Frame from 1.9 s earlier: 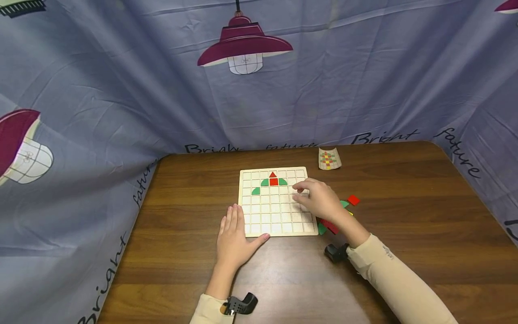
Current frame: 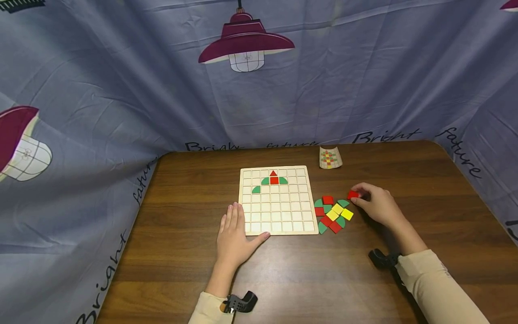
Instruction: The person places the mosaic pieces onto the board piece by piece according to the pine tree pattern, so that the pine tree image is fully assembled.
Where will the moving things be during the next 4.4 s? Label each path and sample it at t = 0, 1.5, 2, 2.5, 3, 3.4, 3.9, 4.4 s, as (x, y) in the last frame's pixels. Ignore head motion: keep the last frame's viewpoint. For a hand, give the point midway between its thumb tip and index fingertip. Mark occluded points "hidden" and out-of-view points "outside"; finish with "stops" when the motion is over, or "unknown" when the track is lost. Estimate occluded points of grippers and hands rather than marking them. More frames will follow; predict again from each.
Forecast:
red square tile: (354, 194) (264, 188) stops
right hand: (358, 196) (269, 189) (267, 190) (267, 190) (268, 192) (268, 193) (288, 192) (337, 200)

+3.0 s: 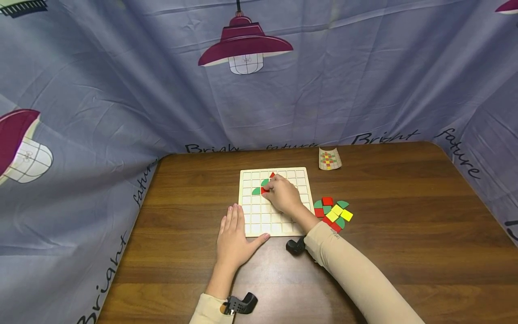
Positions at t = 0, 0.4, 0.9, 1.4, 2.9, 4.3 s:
yellow square tile: (346, 215) (346, 215) (346, 215) hidden (353, 211) (278, 189)
right hand: (267, 193) (268, 194) (287, 193) (336, 200) (361, 212) (284, 188)

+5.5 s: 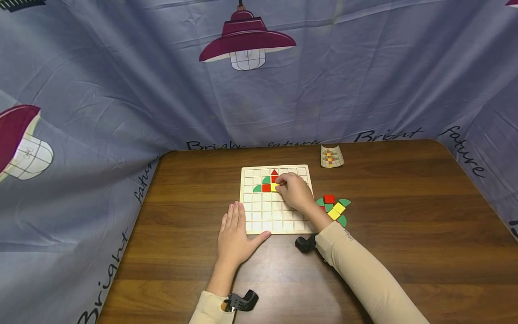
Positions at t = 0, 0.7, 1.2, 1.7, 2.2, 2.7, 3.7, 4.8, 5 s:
red square tile: (329, 199) (329, 199) (329, 199) (329, 199) (329, 199) (330, 198) (331, 196) (289, 186) (285, 187)
right hand: (281, 186) (281, 187) (280, 188) (280, 191) (287, 193) (328, 194) (337, 198) (293, 187) (289, 186)

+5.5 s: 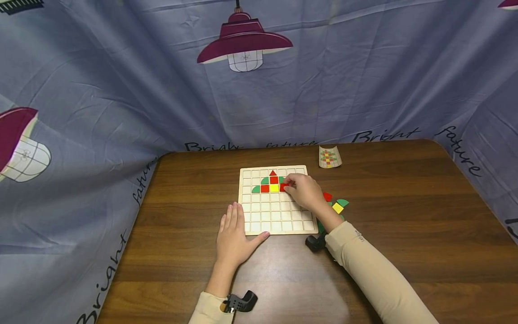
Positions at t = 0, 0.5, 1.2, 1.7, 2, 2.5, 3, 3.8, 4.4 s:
green quarter-circle tile: (342, 202) (342, 202) (342, 202) (342, 202) (342, 202) (342, 202) (342, 202) (345, 201) (327, 188)
right hand: (288, 187) (288, 189) (287, 188) (288, 192) (290, 192) (332, 191) (350, 200) (350, 202) (331, 188)

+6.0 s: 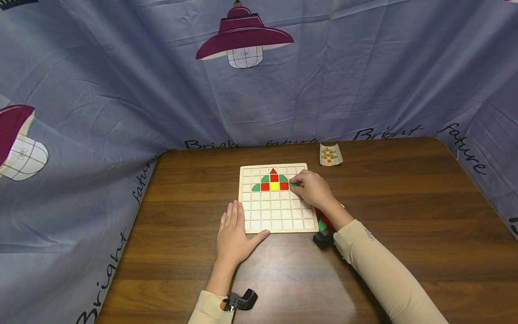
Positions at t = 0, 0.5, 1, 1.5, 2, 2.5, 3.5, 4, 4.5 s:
green quarter-circle tile: (319, 201) (319, 201) (319, 201) (319, 201) (319, 201) (319, 201) (319, 201) (304, 194) (270, 195)
right hand: (295, 186) (295, 186) (297, 190) (304, 184) (339, 184) (337, 195) (326, 201) (309, 192) (276, 194)

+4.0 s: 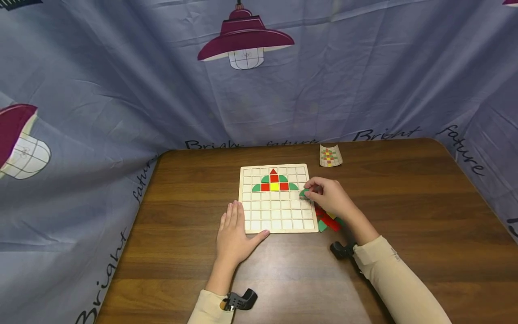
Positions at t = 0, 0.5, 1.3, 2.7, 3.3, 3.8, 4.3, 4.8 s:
green quarter-circle tile: (303, 194) (270, 196) stops
red square tile: (328, 196) (328, 196) (328, 196) (328, 196) (328, 196) (328, 196) (328, 194) (305, 190)
right hand: (309, 193) (276, 195) (270, 196) (270, 199) (304, 193) (333, 195) (332, 196) (309, 190)

